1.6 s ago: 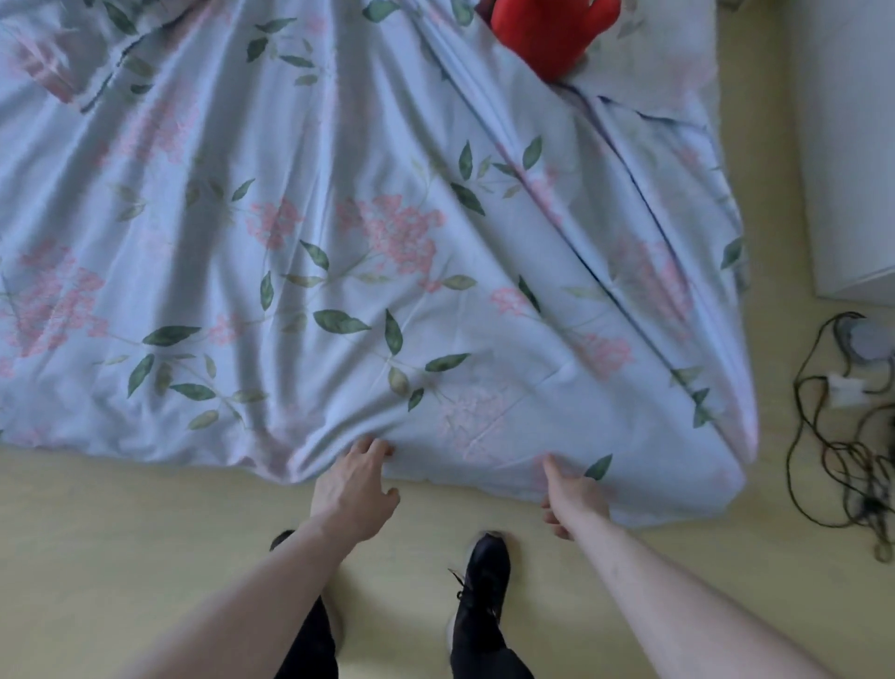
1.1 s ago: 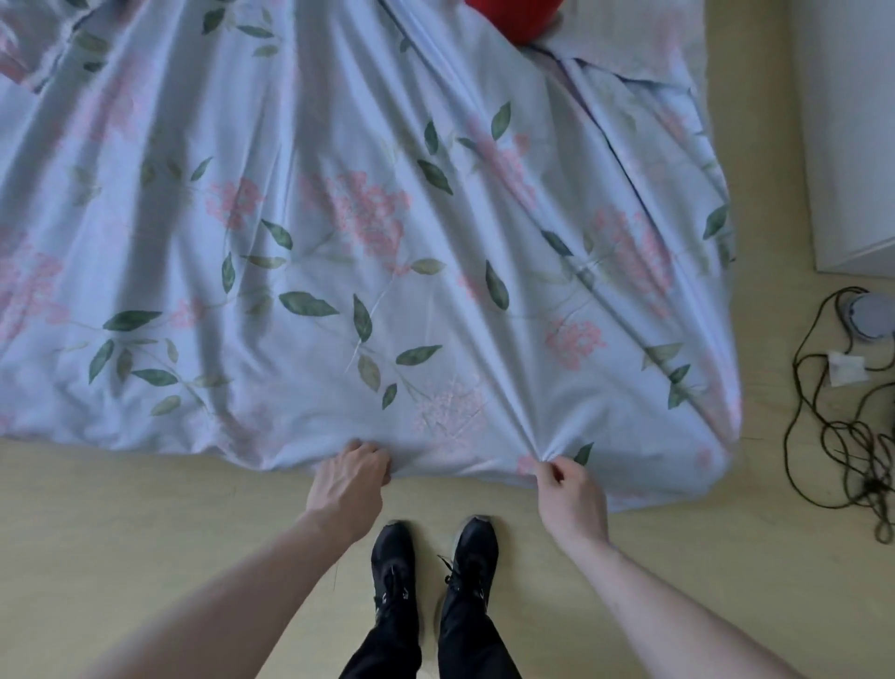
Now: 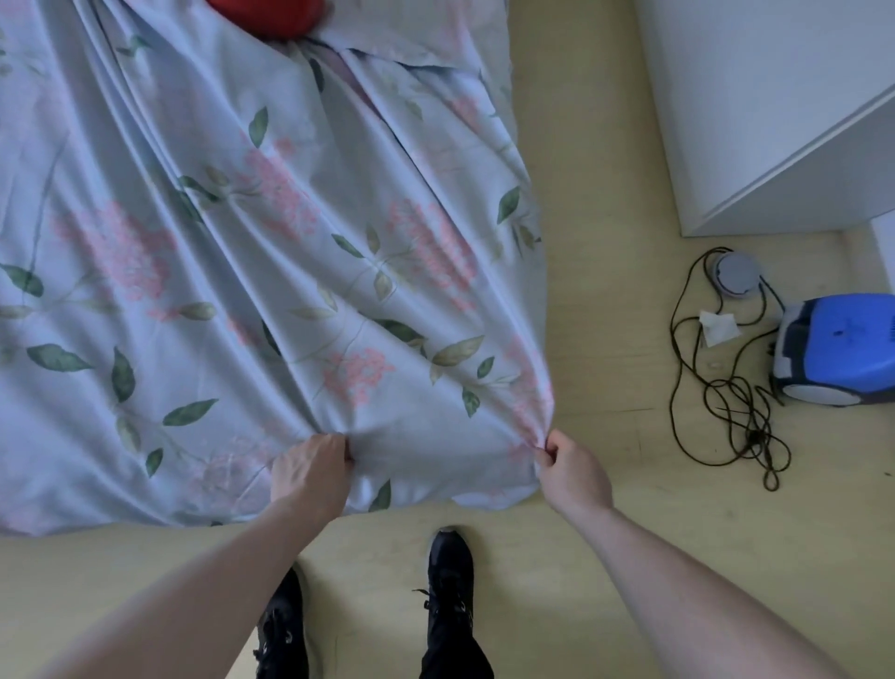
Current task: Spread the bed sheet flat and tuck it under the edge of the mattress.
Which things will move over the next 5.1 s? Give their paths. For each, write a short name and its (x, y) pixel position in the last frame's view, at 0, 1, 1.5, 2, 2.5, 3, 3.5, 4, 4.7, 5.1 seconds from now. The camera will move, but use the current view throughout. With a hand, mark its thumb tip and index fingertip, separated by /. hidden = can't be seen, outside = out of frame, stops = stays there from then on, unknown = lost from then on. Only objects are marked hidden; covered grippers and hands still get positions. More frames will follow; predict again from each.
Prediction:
light blue floral bed sheet: (266, 273) (237, 265) (190, 260) (152, 181) stops
left hand: (339, 451)/(340, 463) (324, 465)/(293, 408) (315, 506)/(293, 431) (185, 603)/(193, 589) outside unknown
right hand: (543, 449)/(552, 464) (530, 404)/(548, 411) (561, 386)/(572, 391) (430, 507)/(443, 486) outside unknown

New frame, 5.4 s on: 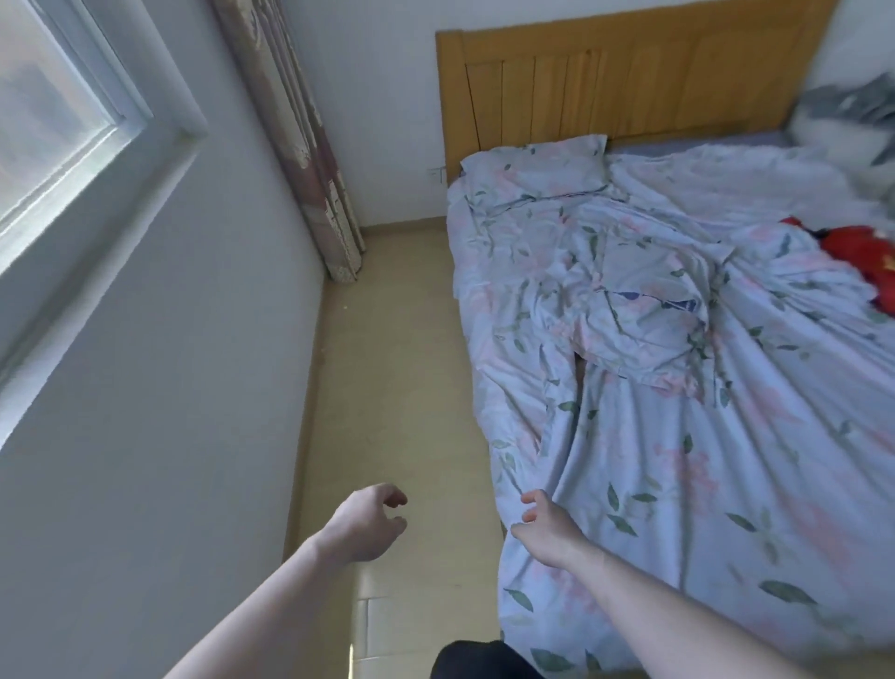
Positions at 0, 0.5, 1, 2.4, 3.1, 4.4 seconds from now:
light blue floral bed sheet: (741, 441) (741, 441) (741, 441) (642, 424) (639, 419) (596, 425)
left hand: (401, 518)/(405, 500) (465, 402)/(474, 395) (502, 322)/(509, 323) (522, 344)/(522, 332) (513, 311)/(522, 309) (461, 371)/(474, 372)
right hand: (518, 525)/(522, 500) (547, 444)/(560, 435) (568, 378)/(579, 378) (527, 406)/(523, 413) (521, 452)/(517, 448) (456, 481)/(458, 471)

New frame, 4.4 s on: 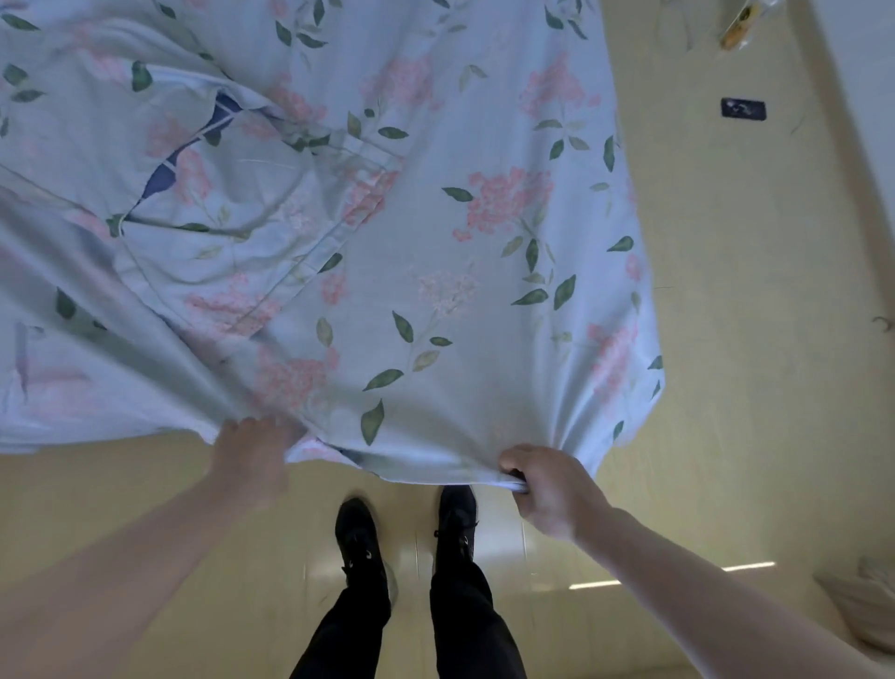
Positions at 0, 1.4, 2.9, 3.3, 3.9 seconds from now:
light blue floral bed sheet: (420, 245) (431, 259) (431, 247) (397, 217) (386, 144)
left hand: (278, 466)/(281, 437) (414, 489)/(398, 498) (97, 466)/(115, 459) (75, 453)/(97, 443) (38, 306)/(87, 323)
right hand: (536, 489)/(524, 486) (727, 483)/(692, 471) (491, 456)/(496, 471) (129, 482)/(136, 423) (69, 380)/(108, 391)

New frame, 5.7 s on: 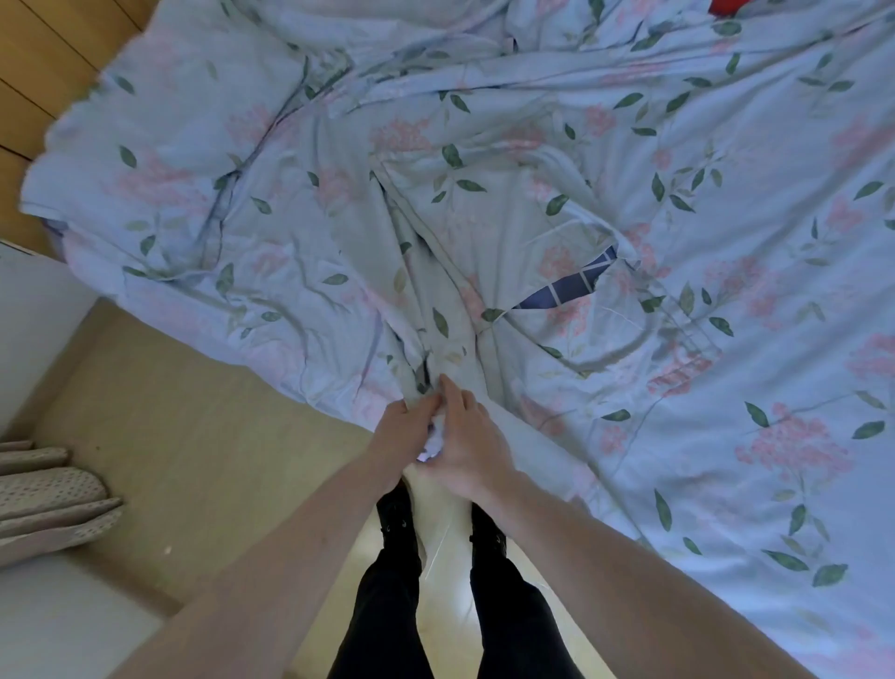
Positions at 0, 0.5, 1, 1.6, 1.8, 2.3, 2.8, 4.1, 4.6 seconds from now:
light blue floral bed sheet: (727, 336) (717, 316) (750, 305) (755, 271) (764, 280) (712, 272) (613, 254) (186, 371) (207, 276)
left hand: (437, 396)/(444, 415) (407, 291)/(432, 321) (356, 292)/(381, 289) (410, 361)/(419, 358) (289, 353)/(299, 332) (256, 387)/(250, 396) (179, 386)/(219, 376) outside outside
right hand: (414, 458)/(443, 380) (458, 449)/(458, 457) (499, 444)/(509, 450) (541, 446)/(543, 449) (544, 460)/(543, 473) (433, 446)/(433, 411) (294, 385)/(263, 391) (166, 300)/(153, 264) (80, 222)/(88, 210)

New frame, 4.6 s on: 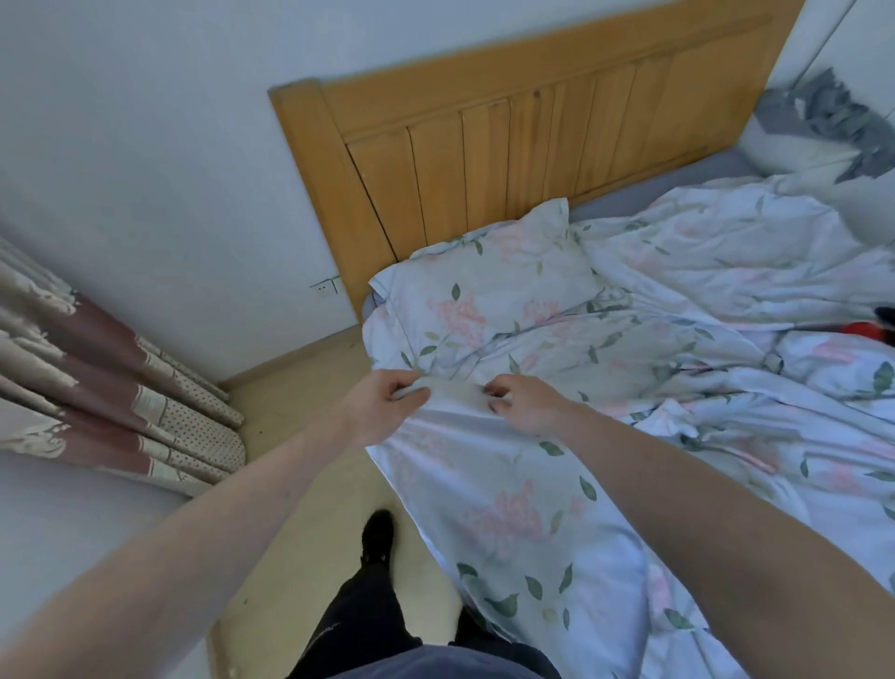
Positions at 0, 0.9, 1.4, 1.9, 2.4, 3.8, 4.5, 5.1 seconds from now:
light blue floral bed sheet: (573, 511) (459, 381) (404, 381) (426, 402) (418, 375) (466, 326) (435, 344) (413, 354)
left hand: (427, 391)/(400, 408) (375, 326)/(356, 333) (307, 328)/(291, 343) (321, 358)/(308, 364) (318, 351)/(308, 362) (394, 301)/(388, 312) (355, 321)/(347, 327) (320, 334)/(313, 343)
right hand: (491, 400)/(488, 384) (446, 310)/(450, 311) (367, 305)/(372, 307) (401, 363)/(403, 350) (424, 320)/(426, 323) (488, 245)/(494, 256) (397, 318)/(397, 301) (392, 297)/(395, 300)

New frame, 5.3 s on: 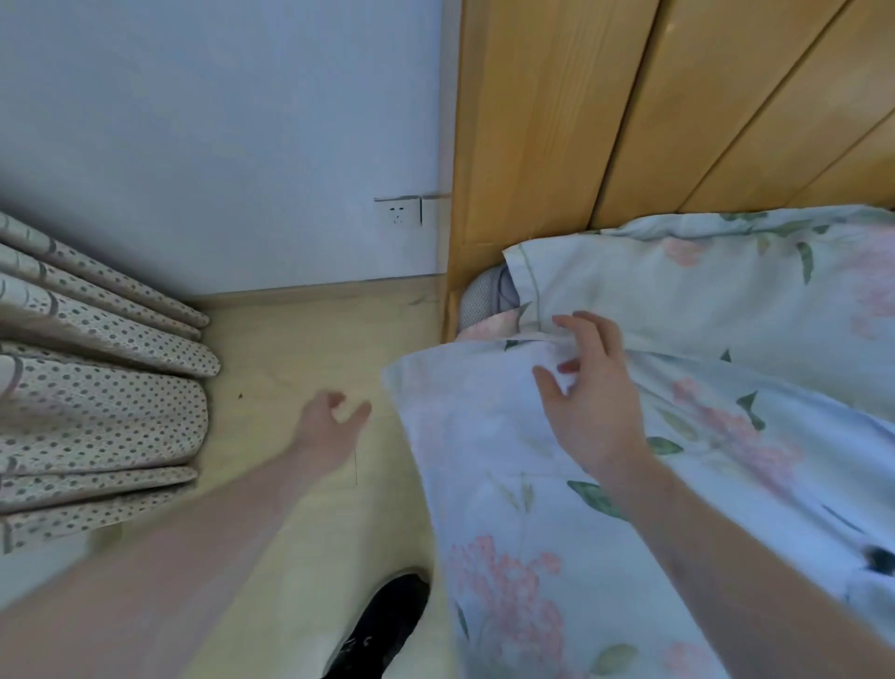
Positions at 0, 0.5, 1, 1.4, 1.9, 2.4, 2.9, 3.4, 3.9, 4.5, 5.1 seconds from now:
light blue floral bed sheet: (601, 525) (658, 538) (661, 589) (669, 631) (636, 645) (616, 604) (643, 630) outside outside outside outside
left hand: (369, 404)/(345, 402) (469, 493)/(477, 528) (405, 531)/(416, 546) (418, 567)/(434, 562) (391, 505)/(384, 490) (330, 532)/(340, 523) outside outside outside outside outside
right hand: (539, 370)/(552, 325) (511, 672)/(549, 634) outside outside outside/(410, 677) outside outside outside outside outside outside

